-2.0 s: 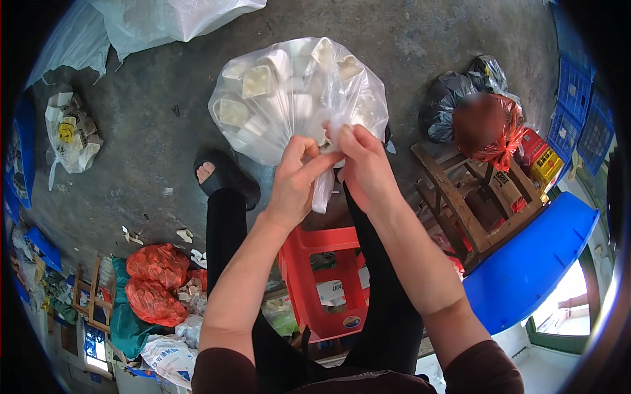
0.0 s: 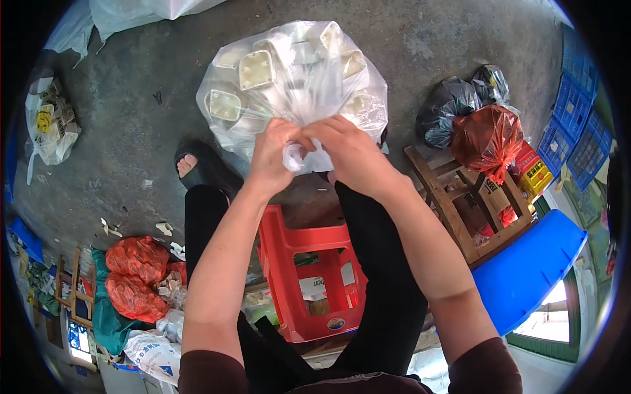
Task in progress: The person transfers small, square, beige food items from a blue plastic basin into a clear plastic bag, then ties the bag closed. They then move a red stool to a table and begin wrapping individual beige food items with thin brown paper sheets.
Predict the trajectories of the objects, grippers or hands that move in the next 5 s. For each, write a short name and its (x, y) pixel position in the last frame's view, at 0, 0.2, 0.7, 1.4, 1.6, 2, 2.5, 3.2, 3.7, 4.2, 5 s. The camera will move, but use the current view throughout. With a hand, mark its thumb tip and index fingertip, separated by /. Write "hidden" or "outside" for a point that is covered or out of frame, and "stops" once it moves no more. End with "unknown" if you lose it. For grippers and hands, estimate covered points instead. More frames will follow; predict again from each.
clear plastic bag of beige pieces: (292, 87) (292, 85) (293, 86) (295, 85) (296, 85) (295, 85) (293, 88) (294, 93) (222, 155) (37, 248) (31, 188)
left hand: (302, 153)/(309, 150) (301, 150)/(308, 143) (300, 152)/(307, 142) (298, 149)/(309, 139) (296, 141)/(310, 123) (299, 131)/(296, 107) (302, 164)/(308, 153) (286, 162)/(291, 182) (217, 253)/(232, 262) (36, 289)/(47, 295) (85, 258)/(87, 248)
right hand: (332, 151)/(315, 139) (321, 136)/(308, 127) (315, 133)/(315, 124) (320, 143)/(314, 123) (322, 138)/(314, 121) (322, 127)/(306, 122) (332, 126)/(329, 122) (332, 161)/(311, 145) (397, 200)/(396, 174) (393, 251)/(393, 229) (346, 304)/(349, 280)

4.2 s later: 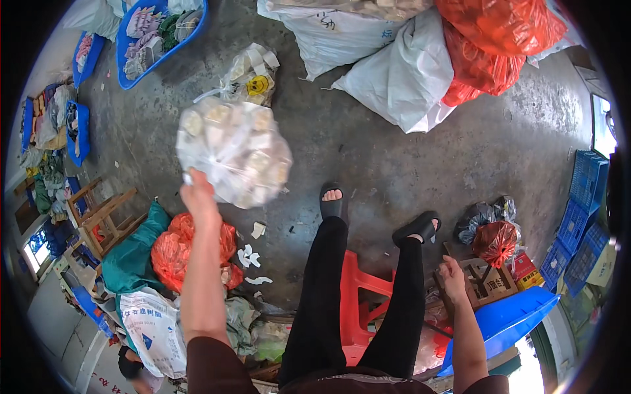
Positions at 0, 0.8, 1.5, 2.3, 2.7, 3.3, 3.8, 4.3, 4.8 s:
clear plastic bag of beige pieces: (235, 151) (194, 107) stops
red plastic stool: (363, 303) (363, 303) (363, 303) (363, 303) (363, 303) (370, 321) (362, 356) (360, 375) (362, 377)
left hand: (189, 167)/(200, 183) (223, 197)/(224, 193) (281, 209)/(279, 197) (457, 275)/(460, 267) (390, 345)/(397, 344) (395, 322)/(414, 319) outside (394, 393)/outside (390, 392)/outside
right hand: (443, 267)/(444, 259) (417, 289)/(420, 279) (408, 334)/(414, 326) (275, 339)/(273, 334) (302, 339)/(296, 331) (339, 354)/(336, 347) (332, 356)/(334, 351) (343, 355)/(344, 353) (362, 343)/(363, 341)

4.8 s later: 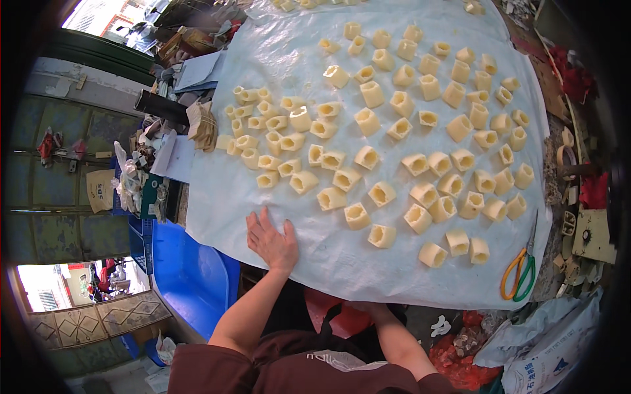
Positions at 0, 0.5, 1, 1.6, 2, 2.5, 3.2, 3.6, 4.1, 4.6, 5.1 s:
red plastic stool: (335, 313) (271, 288) stops
banded bundle of brown sheets: (202, 125) (202, 125) (202, 125) (202, 125) (202, 125) (202, 125) (202, 125) (202, 125) (201, 113) (189, 157) (238, 239)
left hand: (287, 226)/(262, 210) (298, 239)/(271, 215) (294, 269)/(273, 240) (295, 273)/(281, 248) (281, 272)/(274, 250) (271, 267)/(268, 249) (156, 367)/(171, 382) (133, 342)/(150, 365) (218, 121)/(201, 111) (175, 171)/(175, 155) (230, 254)/(228, 211)
right hand: (346, 297)/(349, 279) (350, 290)/(353, 272) (361, 287)/(359, 267) (362, 291)/(360, 269) (340, 276)/(349, 256) (335, 280)/(347, 267) (330, 290)/(334, 274) (282, 310)/(282, 287) (300, 256)/(297, 253) (294, 257)/(294, 244) (236, 245)/(248, 212)

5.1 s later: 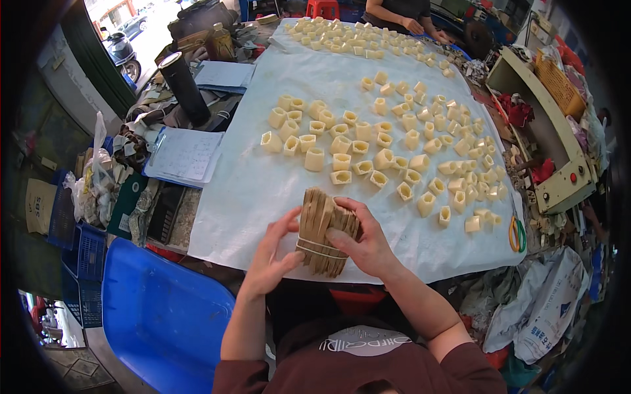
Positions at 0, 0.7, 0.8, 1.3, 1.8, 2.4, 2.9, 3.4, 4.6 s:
banded bundle of brown sheets: (323, 234) (263, 217) (259, 214) (254, 214) (267, 216) (253, 212) (208, 179) stops
stack of curved brown sheets: hidden (376, 200) (366, 206) (316, 238) (316, 238) (316, 238) (316, 238) (312, 226) (370, 252)
loose bunch of brown sheets: hidden hidden hidden hidden (306, 205) (323, 189) (278, 217) (260, 192) (270, 206)
left hand: (304, 259)/(292, 208) (260, 209)/(249, 191) (254, 203)/(243, 184) (260, 207)/(247, 174) (273, 216)/(265, 176) (253, 223)/(247, 185) (259, 196)/(250, 160) (248, 215)/(254, 192) (374, 267)/(370, 239)
right hand: (329, 238)/(335, 202) (402, 158)/(398, 142) (380, 170)/(378, 150) (280, 225)/(296, 171) (292, 221)/(306, 183) (342, 172)/(360, 152) (286, 188)/(292, 167) (333, 268)/(326, 235) (395, 262)/(381, 259)

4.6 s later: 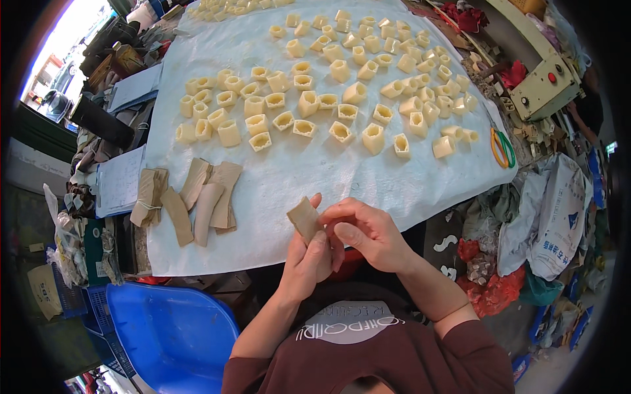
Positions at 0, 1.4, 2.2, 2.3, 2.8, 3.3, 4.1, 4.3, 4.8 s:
stack of curved brown sheets: (308, 221) (336, 234) (301, 205) (307, 205) (332, 204) (318, 208) (323, 208) (331, 206) (341, 205)
single curved brown sheet: hidden hidden hidden hidden hidden hidden (319, 202) (341, 181) (400, 180)
left hand: (326, 233)/(317, 200) (338, 250)/(339, 205) (277, 200)/(279, 175) (282, 200)/(281, 176) (313, 222)/(301, 191) (283, 243)/(283, 227) (314, 240)/(318, 222) (322, 233)/(328, 217) (316, 229)/(323, 204)
right hand: (342, 225)/(328, 224) (345, 236)/(342, 233) (427, 252)/(421, 234) (437, 250)/(432, 233) (350, 233)/(352, 213) (336, 218)/(334, 210) (336, 206)/(333, 200) (349, 191)/(348, 187) (405, 174)/(403, 163)

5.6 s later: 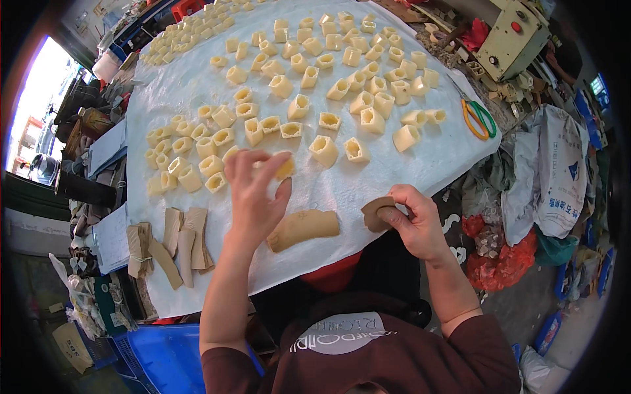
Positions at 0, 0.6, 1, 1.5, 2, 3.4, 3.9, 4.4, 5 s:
single curved brown sheet: (380, 214) (332, 258) (331, 273) (334, 281) (334, 284) (337, 273) (332, 272) (322, 254) (339, 259)
hollow beige square piece: (282, 166) (277, 250) (295, 271) (301, 284) (303, 287) (312, 278) (307, 276) (288, 270) (302, 282)
left hand: (277, 182)/(284, 162) (277, 251)/(271, 217) (292, 282)/(287, 235) (298, 294)/(309, 266) (304, 299)/(312, 271) (318, 287)/(313, 258) (306, 279)/(305, 250) (306, 276)/(292, 257) (310, 296)/(287, 268)
right hand: (378, 216)/(384, 203) (326, 263)/(332, 247) (325, 279)/(329, 266) (326, 283)/(333, 273) (326, 284)/(336, 276) (333, 277)/(332, 267) (327, 294)/(317, 261) (324, 307)/(333, 288) (341, 266)/(334, 261)

